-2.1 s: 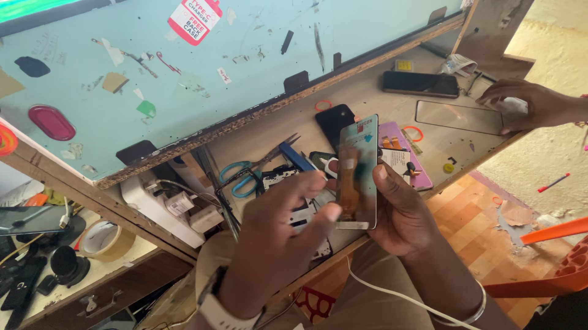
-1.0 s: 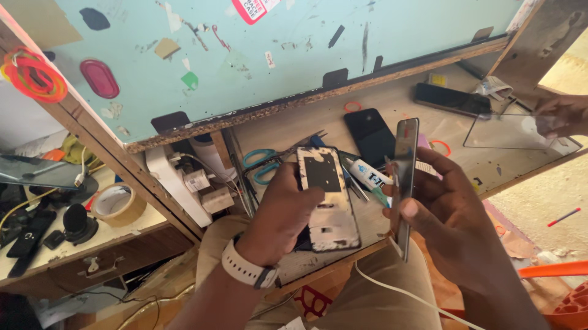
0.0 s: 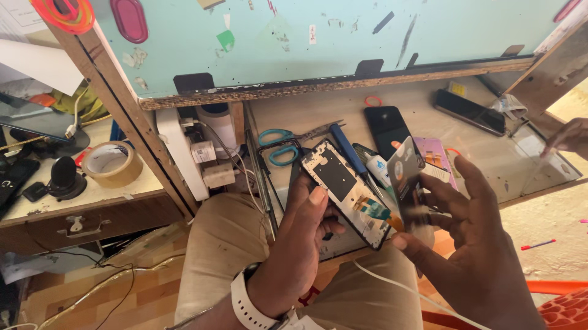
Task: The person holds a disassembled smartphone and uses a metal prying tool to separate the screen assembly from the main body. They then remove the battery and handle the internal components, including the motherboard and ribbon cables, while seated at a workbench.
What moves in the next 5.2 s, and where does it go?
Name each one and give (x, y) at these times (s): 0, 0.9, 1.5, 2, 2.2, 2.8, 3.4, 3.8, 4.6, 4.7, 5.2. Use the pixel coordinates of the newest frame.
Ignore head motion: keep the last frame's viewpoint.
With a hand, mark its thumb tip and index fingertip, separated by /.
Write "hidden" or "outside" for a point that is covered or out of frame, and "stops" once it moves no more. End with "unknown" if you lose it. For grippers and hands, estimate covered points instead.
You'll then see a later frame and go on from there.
replacement phone screen with printed protective film: (410, 197) (385, 168) (402, 167) (385, 180) (386, 180) (389, 178) (383, 185) (387, 181) (378, 192) (380, 192) (385, 190)
phone chassis with circuit boards and orange ribbon cable: (349, 193) (352, 192) (342, 194) (330, 204) (329, 203) (327, 201) (337, 197) stops
left hand: (315, 190)/(332, 169) (320, 197)/(335, 166) (330, 202)/(332, 169) (362, 220)/(315, 166) (358, 224)/(305, 166) (357, 223)/(302, 161) (374, 223)/(319, 157) (364, 227)/(314, 161) (371, 229)/(300, 156) (377, 229)/(301, 156) (375, 229)/(318, 157)
right hand: (398, 241)/(458, 160) (384, 194)/(425, 128) (392, 200)/(435, 135) (376, 219)/(421, 143) (376, 220)/(424, 142) (379, 216)/(417, 150) (375, 222)/(416, 147) (379, 210)/(420, 145) (370, 229)/(410, 158) (371, 229)/(413, 160) (374, 228)/(416, 157)

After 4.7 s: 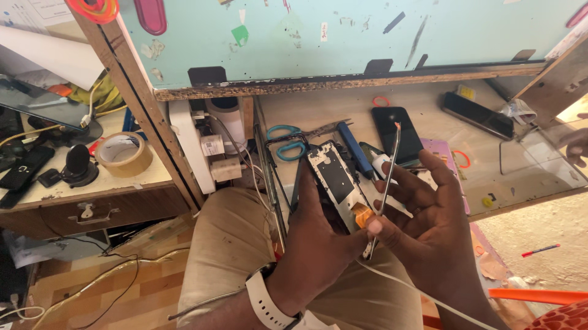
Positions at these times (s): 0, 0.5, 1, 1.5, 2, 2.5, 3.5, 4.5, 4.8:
replacement phone screen with printed protective film: (386, 188) (391, 186) (390, 181) (392, 179) (393, 181) (394, 181) (344, 143) stops
phone chassis with circuit boards and orange ribbon cable: (342, 194) (344, 193) (343, 195) (340, 193) (341, 193) (341, 192) (313, 181) stops
left hand: (382, 223)/(309, 149) (380, 223)/(326, 151) (371, 214)/(327, 155) (369, 219)/(311, 154) (371, 218)/(298, 154) (370, 222)/(310, 154) (334, 196)/(301, 140) (341, 202)/(297, 131) (344, 209)/(297, 128)
right hand: (376, 224)/(421, 157) (379, 222)/(423, 155) (378, 216)/(421, 148) (378, 218)/(426, 149) (380, 221)/(426, 152) (380, 217)/(423, 151) (340, 156)/(361, 96) (336, 148)/(370, 97) (335, 153)/(366, 101)

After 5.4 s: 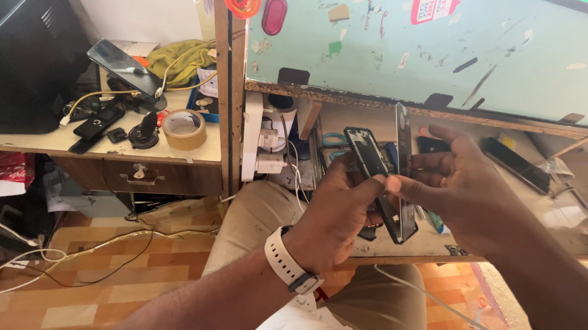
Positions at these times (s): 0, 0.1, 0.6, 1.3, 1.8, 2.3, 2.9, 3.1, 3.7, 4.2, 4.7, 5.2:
replacement phone screen with printed protective film: (404, 170) (404, 169) (399, 176) (399, 174) (400, 176) (395, 180) (382, 190) (381, 192) (379, 191) (389, 202) (400, 196) (412, 214)
phone chassis with circuit boards and orange ribbon cable: (379, 183) (380, 185) (376, 189) (371, 193) (373, 193) (377, 196) (368, 206) (367, 207) (372, 200) (386, 206) (398, 200) (410, 220)
left hand: (387, 175)/(378, 163) (389, 181)/(376, 163) (396, 206)/(360, 154) (397, 217)/(366, 159) (396, 222)/(362, 153) (358, 164)/(374, 173) (348, 163)/(375, 171) (344, 163)/(373, 172) (350, 171)/(373, 177) (349, 164)/(377, 174) (378, 173)/(390, 175) (392, 194)/(406, 196)
right hand: (398, 181)/(426, 132) (397, 185)/(425, 134) (394, 189)/(419, 137) (394, 180)/(418, 142) (396, 180)/(423, 144) (381, 192)/(426, 141) (366, 217)/(409, 148) (367, 219)/(404, 147) (360, 221)/(401, 153) (452, 245)/(424, 206) (442, 233)/(422, 203) (462, 285)/(467, 208)

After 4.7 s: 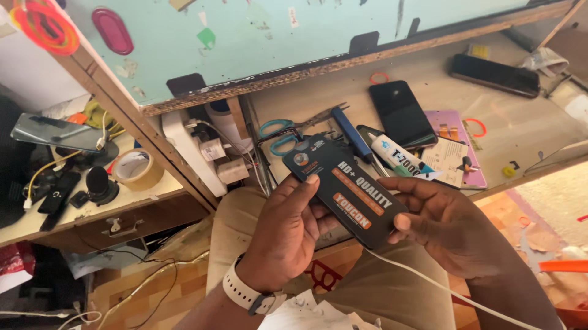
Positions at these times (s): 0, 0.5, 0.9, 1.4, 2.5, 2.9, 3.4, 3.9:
replacement phone screen with printed protective film: (347, 192) (359, 209) (380, 207) hidden hidden (344, 212) (356, 192) (345, 195)
phone chassis with circuit boards and orange ribbon cable: (345, 196) (358, 217) (376, 210) (347, 230) (352, 233) (343, 212) (355, 196) (343, 199)
left hand: (310, 178)/(328, 174) (330, 197)/(349, 192) (364, 184)/(373, 172) (323, 173)/(383, 181) (341, 178)/(364, 178) (347, 164)/(345, 180) (338, 202)/(325, 155) (335, 221)/(303, 168)
right hand: (400, 218)/(381, 186) (411, 285)/(411, 188) (397, 266)/(421, 184) (413, 283)/(427, 236) (380, 294)/(386, 283) (370, 324)/(380, 228) (388, 238)/(373, 212) (375, 244)/(364, 207)

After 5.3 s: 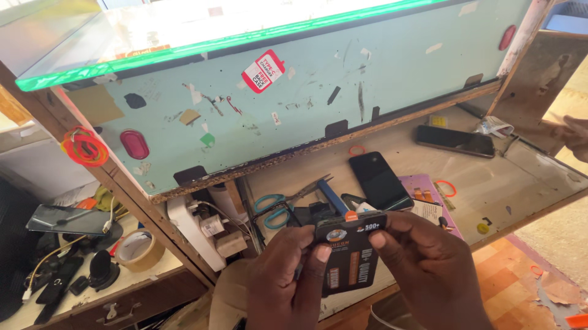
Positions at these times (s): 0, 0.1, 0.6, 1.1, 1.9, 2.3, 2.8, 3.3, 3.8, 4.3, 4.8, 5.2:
replacement phone screen with printed protective film: (349, 252) (350, 254) (350, 241) (325, 226) (326, 219) (329, 226) (348, 235) hidden hidden hidden hidden hidden
phone chassis with circuit boards and orange ribbon cable: (349, 249) (350, 251) (350, 243) (325, 228) (327, 222) (330, 229) (345, 235) (292, 245) (309, 265) stops
left hand: (324, 245)/(323, 234) (324, 245)/(323, 234) (325, 242)/(306, 204) (307, 243)/(315, 239) (317, 264)/(327, 240) (306, 236)/(312, 226) (323, 238)/(320, 227) (298, 229)/(312, 222) (268, 226)/(316, 232) (280, 226)/(325, 231) (282, 230)/(322, 231) (282, 232)/(320, 231)
right hand: (375, 239)/(368, 221) (377, 242)/(370, 222) (383, 217)/(374, 209) (356, 247)/(343, 236) (352, 254)/(345, 237) (359, 258)/(347, 252) (364, 266)/(350, 259) (327, 300)/(326, 277) (350, 319)/(346, 285) (347, 311)/(346, 300) stops

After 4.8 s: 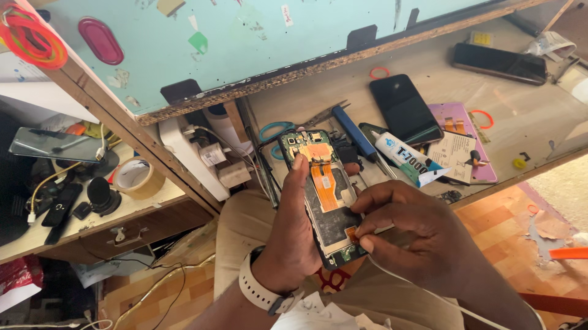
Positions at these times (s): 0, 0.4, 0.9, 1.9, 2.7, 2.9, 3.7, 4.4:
phone chassis with circuit boards and orange ribbon cable: (327, 198) (327, 198) (325, 197) (325, 194) (330, 189) (339, 176) (401, 185) (391, 192)
left hand: (294, 157)/(341, 161) (294, 160)/(339, 161) (295, 158)/(350, 165) (295, 168)/(345, 163) (327, 161)/(335, 153) (339, 184)/(332, 151) (329, 173)/(338, 167) (396, 170)/(389, 159)
right hand: (366, 246)/(363, 237) (367, 247)/(363, 238) (366, 242)/(368, 216) (365, 238)/(364, 213) (372, 223)/(369, 191) (389, 212)/(388, 182) (423, 145)/(425, 125) (410, 190)/(412, 160)

